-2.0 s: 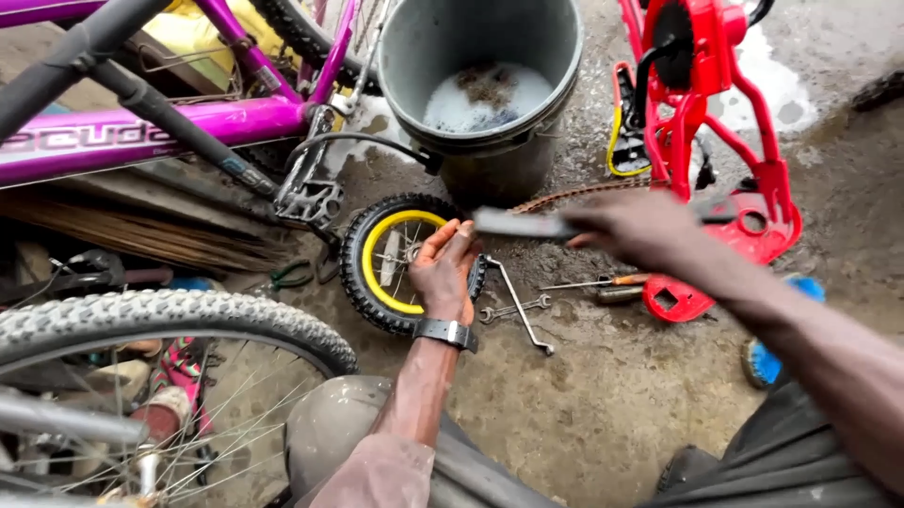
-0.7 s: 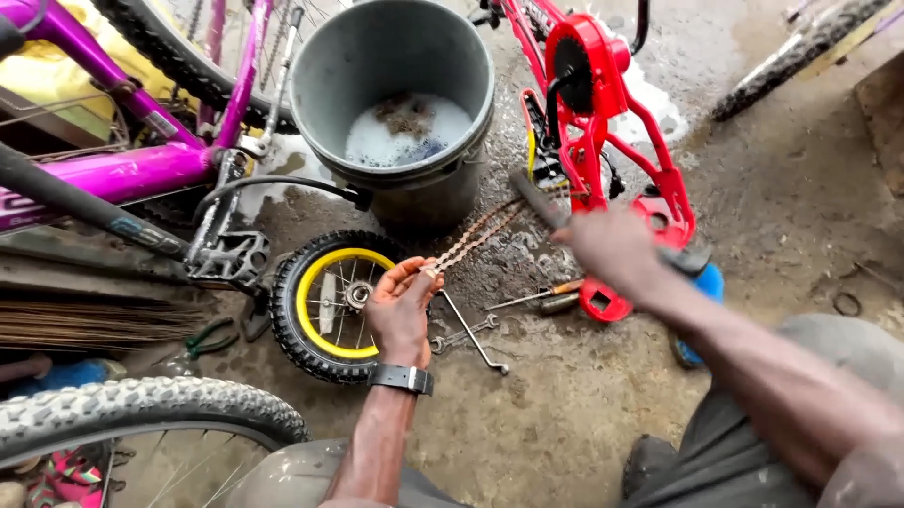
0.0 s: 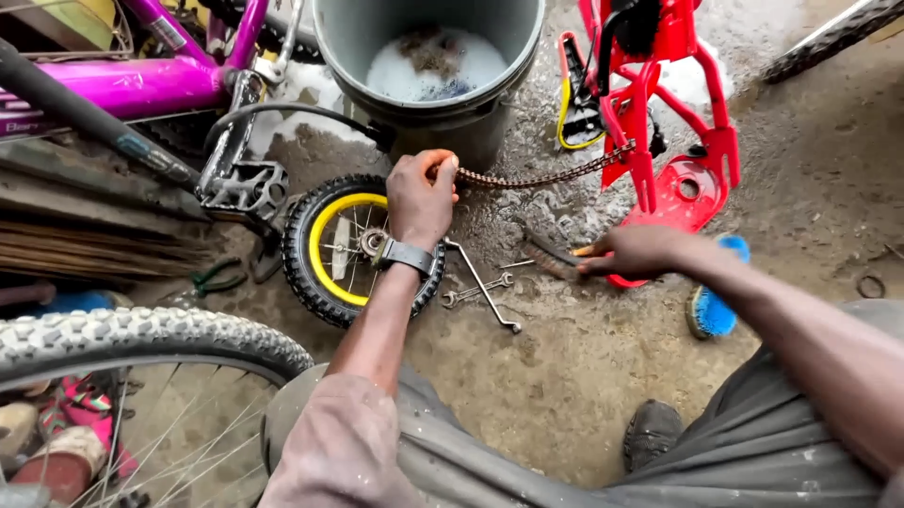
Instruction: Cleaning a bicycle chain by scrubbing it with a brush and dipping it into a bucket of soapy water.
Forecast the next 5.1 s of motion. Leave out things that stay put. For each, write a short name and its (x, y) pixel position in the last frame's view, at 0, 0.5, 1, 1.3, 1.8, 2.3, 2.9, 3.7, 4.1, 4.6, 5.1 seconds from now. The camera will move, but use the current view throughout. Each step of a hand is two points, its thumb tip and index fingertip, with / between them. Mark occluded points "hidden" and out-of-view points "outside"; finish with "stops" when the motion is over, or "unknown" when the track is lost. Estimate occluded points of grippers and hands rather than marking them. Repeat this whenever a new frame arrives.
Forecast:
rusty bicycle chain: (537, 182) (521, 192) (485, 142) (478, 69) (461, 47) (454, 48) (470, 57) (491, 92) (485, 99) (522, 131) (505, 135)
black-handled wire brush: (579, 262) (573, 221) (567, 183) stops
dark blue scouring cloth: hidden hidden hidden hidden (461, 139) (459, 134) (409, 66) (417, 24) outside (433, 133) (507, 72)
left hand: (451, 164)/(452, 165) (437, 136)/(436, 158) (408, 75)/(418, 97) (407, 32)/(410, 54) (399, 25)/(412, 49) (403, 34)/(413, 53) (407, 33)/(419, 55) (413, 21)/(415, 40) (406, 40)/(412, 65) (409, 115)/(416, 133) (406, 120)/(423, 139)
right hand: (581, 262)/(605, 273) (520, 243)/(509, 236) (486, 43)/(490, 41) (493, 92)/(494, 91) (447, 128)/(454, 124) (444, 124)/(447, 130) (385, 52)/(390, 50) (403, 30)/(411, 33) outside (439, 148)/(453, 146) (533, 79)/(541, 87)

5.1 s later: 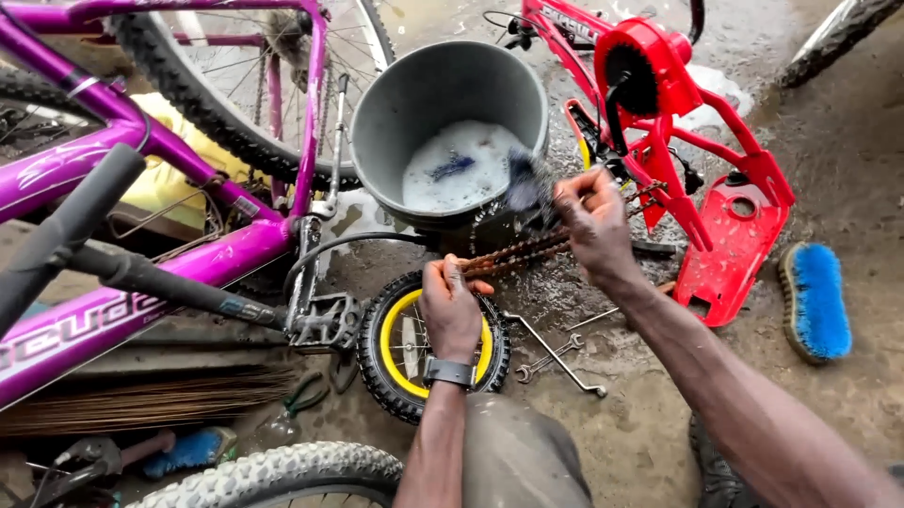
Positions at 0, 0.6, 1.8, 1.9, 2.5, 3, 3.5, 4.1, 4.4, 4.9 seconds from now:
rusty bicycle chain: (544, 244) (582, 231) (571, 240) (573, 244) (601, 260) (616, 236) (613, 236) (604, 236) (608, 234) (610, 241)
dark blue scouring cloth: (530, 190) (518, 249) (622, 252) (618, 250) (614, 262) (611, 259) (624, 263) (608, 236) (604, 247) (623, 279)
left hand: (450, 254)/(469, 264) (451, 258)/(464, 273) (454, 274)/(471, 287) (456, 277)/(471, 288) (552, 335)/(542, 334) (592, 332)/(564, 282) (574, 295)/(579, 305) (560, 286)/(548, 305) (555, 286)/(545, 307) (553, 297)/(543, 316)
right hand: (556, 190)/(565, 193) (532, 258)/(517, 251) (641, 252)/(632, 241) (631, 255)/(626, 236) (621, 238)/(604, 236) (618, 241)/(602, 239) (626, 247)/(618, 249) (620, 261)/(596, 239) (607, 260)/(577, 252) (642, 301)/(623, 273)

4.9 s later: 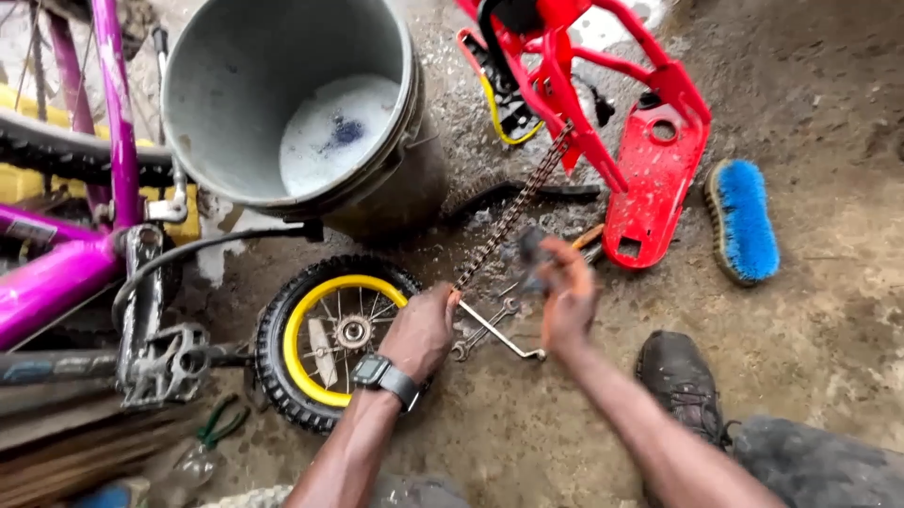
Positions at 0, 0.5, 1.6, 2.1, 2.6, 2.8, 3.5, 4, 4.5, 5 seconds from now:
rusty bicycle chain: (511, 214) (510, 223) (507, 248) (515, 231) (511, 242) (498, 228) (497, 225) (509, 228) (516, 230) (507, 233)
dark blue scouring cloth: (534, 257) (529, 198) (530, 196) (480, 278) (453, 368) (477, 368) (535, 198) (535, 211) (457, 350) (527, 262)
left hand: (453, 296)/(449, 317) (458, 308)/(459, 308) (467, 326)/(464, 347) (462, 331)/(461, 359) (491, 290)/(499, 292) (465, 269)/(480, 274) (448, 300)/(455, 328) (441, 331)/(439, 358) (482, 290)/(481, 270) (452, 336)/(449, 339)
right hand: (555, 284)/(535, 248) (584, 209)/(546, 180) (550, 180)/(524, 190) (502, 259)/(468, 280) (444, 367)/(437, 356) (476, 362)/(465, 359) (536, 192)/(528, 194) (538, 199)/(516, 206) (445, 360)/(442, 344) (552, 241)/(521, 231)

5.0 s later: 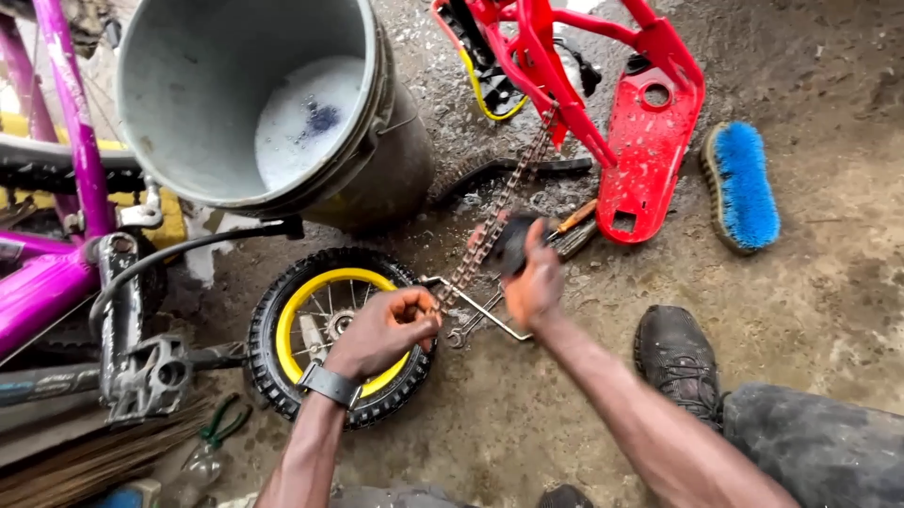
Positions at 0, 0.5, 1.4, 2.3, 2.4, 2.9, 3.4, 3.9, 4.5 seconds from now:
rusty bicycle chain: (494, 214) (493, 200) (482, 203) (488, 194) (491, 192) (495, 201) (495, 202) (493, 206) (487, 227)
dark blue scouring cloth: (517, 243) (462, 290) (520, 181) (528, 180) (552, 139) (555, 160) (460, 293) (504, 247) (511, 247)
left hand: (440, 325)/(438, 328) (445, 309)/(445, 318) (414, 294)/(420, 325) (423, 302)/(430, 334) (426, 300)/(431, 333) (430, 294)/(446, 310) (432, 301)/(443, 310) (434, 305)/(442, 331) (447, 325)/(433, 298)
right hand: (543, 220)/(510, 211) (450, 280)/(441, 306) (523, 168)/(515, 175) (523, 170)/(511, 174) (548, 138)/(535, 144) (540, 151)/(542, 160) (468, 268)/(447, 276) (523, 232)/(489, 207) (501, 260)/(496, 220)

